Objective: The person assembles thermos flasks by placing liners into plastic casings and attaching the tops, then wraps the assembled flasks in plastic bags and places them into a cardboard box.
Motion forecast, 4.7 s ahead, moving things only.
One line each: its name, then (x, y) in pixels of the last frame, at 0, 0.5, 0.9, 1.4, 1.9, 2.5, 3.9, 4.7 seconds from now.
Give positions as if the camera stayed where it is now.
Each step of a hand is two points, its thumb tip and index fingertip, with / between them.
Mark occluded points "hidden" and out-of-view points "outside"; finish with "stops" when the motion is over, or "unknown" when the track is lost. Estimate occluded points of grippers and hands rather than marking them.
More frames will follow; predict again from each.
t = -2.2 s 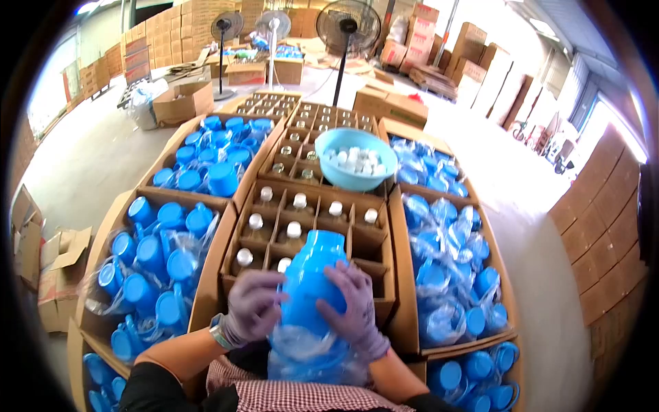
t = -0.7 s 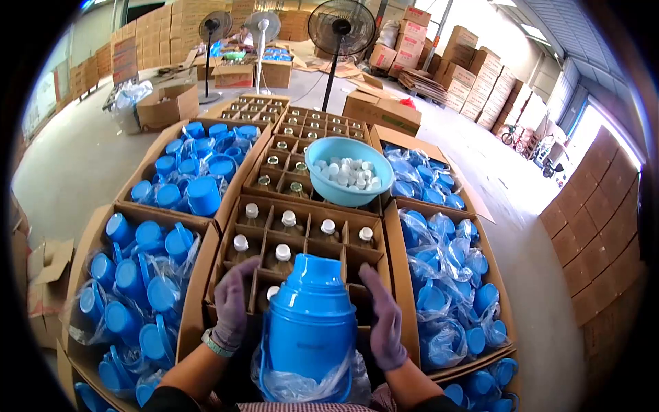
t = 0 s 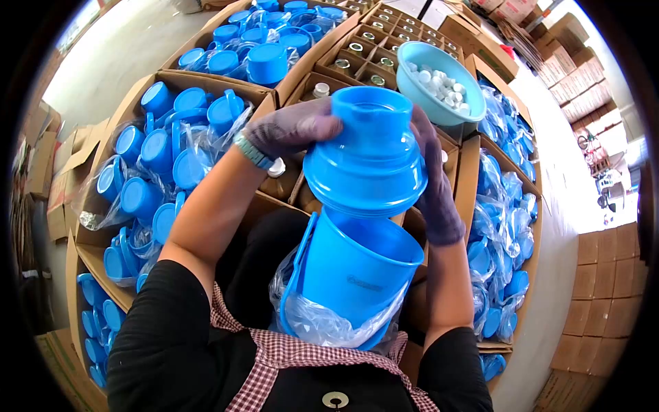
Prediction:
blue thermos casing with handle: (350, 283) (350, 283) (350, 283) (350, 283) (350, 283) (350, 283) (352, 292) (308, 397)
blue thermos top: (366, 152) (228, 146) (244, 122) (251, 190) (400, 158) (393, 212) (398, 211) outside
silver glass liner with white stopper: hidden (318, 191) (429, 64) (409, 147) (372, 226) hidden hidden outside
clear plastic bag: (329, 321) (329, 321) (329, 321) (329, 321) (329, 321) (329, 321) (337, 325) outside
left hand: (342, 121)/(382, 117) (183, 137)/(232, 129) (190, 84)/(277, 70) (202, 86)/(267, 86) (396, 113)/(414, 137) (377, 186)/(389, 176) (390, 289)/(384, 239) (362, 331)/(395, 212)
right hand: (427, 146)/(412, 113) (323, 199)/(323, 174) unknown

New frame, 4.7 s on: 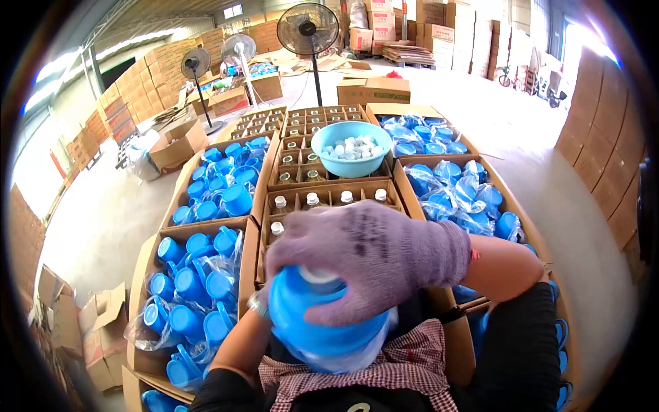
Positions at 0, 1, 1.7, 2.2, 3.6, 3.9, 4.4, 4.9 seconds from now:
blue thermos casing with handle: (329, 335) (318, 358) (314, 358) (323, 354) (327, 293) (323, 268) (323, 284) (337, 309)
blue thermos top: (319, 299) (358, 299) (298, 357) (309, 345) (226, 240) (199, 239) (214, 220) (280, 237)
silver glass liner with white stopper: (320, 280) hidden hidden hidden hidden hidden hidden (238, 195)
clear plastic bag: (340, 358) (313, 381) (310, 379) (305, 371) (338, 298) (352, 284) (375, 315) (367, 338)
left hand: (300, 241)/(303, 212) (322, 322)/(318, 272) (275, 352)/(303, 283) (279, 356)/(301, 286) (228, 288)/(251, 269) (211, 296)/(244, 264) (208, 302)/(234, 270) (225, 304)/(255, 275)
right hand: (315, 315)/(287, 267) (380, 282)/(355, 263) (315, 373)/(263, 351) (304, 348)/(275, 310) (420, 315)/(414, 313) (411, 291)/(411, 276) (394, 328)/(389, 317) (387, 310)/(381, 303)

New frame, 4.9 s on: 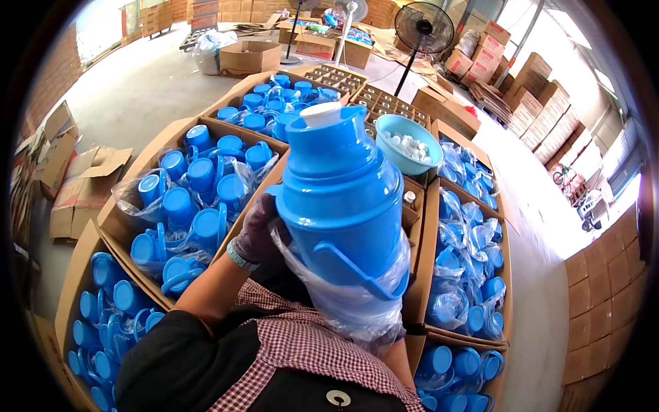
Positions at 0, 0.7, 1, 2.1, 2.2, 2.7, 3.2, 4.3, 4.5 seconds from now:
blue thermos casing with handle: (347, 257) (302, 286) (322, 324) (310, 181) (258, 173) (127, 195) (123, 214) hidden hidden
blue thermos top: (335, 170) (305, 303) (355, 349) (358, 241) (312, 230) (162, 192) (109, 204) hidden hidden
silver glass liner with white stopper: (322, 115) (311, 316) (390, 372) hidden hidden hidden (103, 192) hidden hidden
clear plastic bag: (355, 299) (279, 233) (317, 282) (319, 190) (271, 187) (125, 198) (130, 211) hidden hidden
blue plastic cup lid: hidden hidden hidden hidden hidden hidden hidden (141, 171) (128, 159)
left hand: (255, 197)/(294, 189) (228, 266)/(261, 238) (300, 311)/(314, 296) (181, 253)/(211, 237) (163, 213)/(189, 207) (145, 209)/(162, 191) (125, 197)/(131, 186) (160, 182)/(143, 178) (142, 174)/(122, 169)
right hand: (379, 287)/(377, 278) (367, 306)/(362, 288) (428, 397)/(423, 318) (377, 233)/(366, 214) (321, 226)/(333, 197) (171, 221)/(139, 201) (229, 219)/(209, 193) (307, 242)/(308, 216) (309, 240)/(310, 214)

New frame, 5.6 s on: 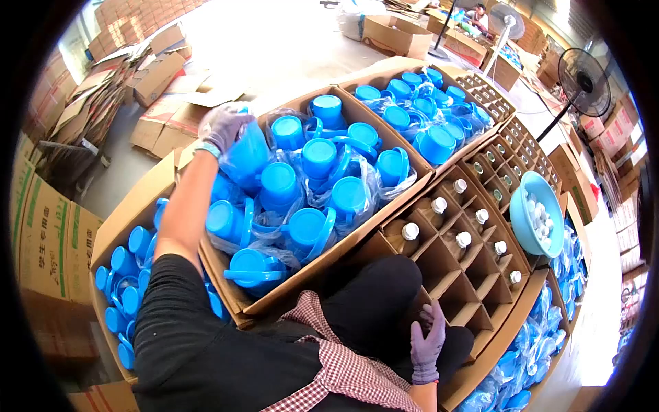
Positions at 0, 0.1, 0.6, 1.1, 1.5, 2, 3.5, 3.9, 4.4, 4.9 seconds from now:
blue thermos casing with handle: (245, 160) (233, 147) outside (432, 354) (454, 355) (452, 336) stops
blue thermos top: hidden (228, 114) outside (492, 310) (509, 312) (495, 292) (486, 242) (498, 216) (489, 254) (515, 263)
silver glass liner with white stopper: (513, 278) (513, 278) (513, 278) (513, 278) (513, 278) (513, 278) (513, 276) (584, 280) (528, 266) (492, 303)
clear plastic bag: (243, 154) (233, 139) outside (395, 359) (411, 361) (433, 358) (426, 360) stops
left hand: (250, 120)/(249, 120) (244, 96)/(243, 98) unknown
right hand: (415, 325)/(434, 302) (424, 325)/(441, 302) outside/(547, 364) outside/(404, 398) (464, 337)/(492, 318) (494, 328)/(486, 320) (509, 277)/(520, 274) (611, 280)/(629, 269) (592, 228)/(586, 212) (512, 291)/(507, 284)

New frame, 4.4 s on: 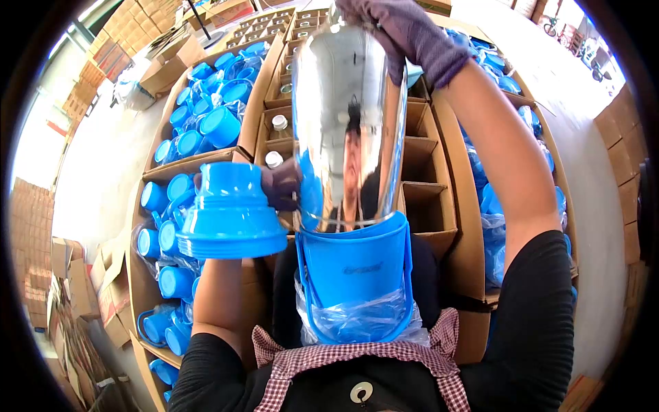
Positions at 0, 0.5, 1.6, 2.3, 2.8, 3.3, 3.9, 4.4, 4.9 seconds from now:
blue thermos casing with handle: (355, 280) (355, 280) (355, 280) (355, 280) (355, 280) (355, 280) (357, 284) (358, 297) (362, 287)
blue thermos top: (232, 211) (345, 137) (351, 195) (352, 190) (350, 198) (351, 194) (353, 198) (359, 205) (358, 198)
silver glass liner with white stopper: (348, 129) (348, 211) hidden hidden hidden hidden (356, 161) stops
clear plastic bag: (358, 317) (358, 317) (358, 317) (358, 317) (358, 317) (358, 317) (358, 320) (358, 332) (363, 323)
left hand: (241, 190)/(280, 165) (307, 105)/(340, 109) (348, 190)/(334, 163) (313, 198)/(341, 171) (316, 208)/(321, 174) (316, 201)/(329, 172) (338, 212)/(317, 176) (288, 215)/(313, 216) (325, 243)/(328, 219)
right hand: outside (355, 175)/(355, 168) (383, 205)/(361, 135) (365, 196)/(357, 140) (380, 205)/(362, 133) (378, 200)/(362, 134) (398, 199)/(367, 144) (385, 255)/(388, 230) (414, 224)/(406, 207)

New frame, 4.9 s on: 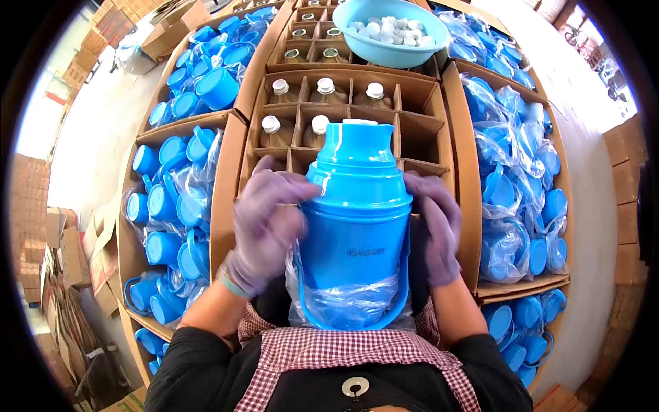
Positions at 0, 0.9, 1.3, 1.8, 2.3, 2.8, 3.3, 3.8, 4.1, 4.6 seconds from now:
blue thermos casing with handle: (352, 266) (303, 352) (320, 410) outside (298, 398) (301, 381) (312, 373) outside outside (286, 361)
blue thermos top: (356, 168) outside (400, 361) (394, 380) outside outside outside outside outside (210, 268)
silver glass liner with white stopper: (359, 123) outside (462, 354) (462, 378) outside outside outside outside outside (145, 217)
clear plastic bag: (350, 304) (304, 281) (290, 353) (290, 369) (271, 387) (273, 368) (280, 348) (287, 343) outside (255, 356)
left hand: (315, 215)/(321, 188) (290, 333)/(341, 295) (327, 403)/(301, 330) (318, 410)/(286, 328) (267, 405)/(303, 341) (273, 386)/(302, 318) (275, 394)/(300, 314) (262, 345)/(273, 321) unknown
right hand: (415, 204)/(409, 184) outside (387, 366)/(496, 272) (392, 394)/(433, 332) outside outside outside unknown

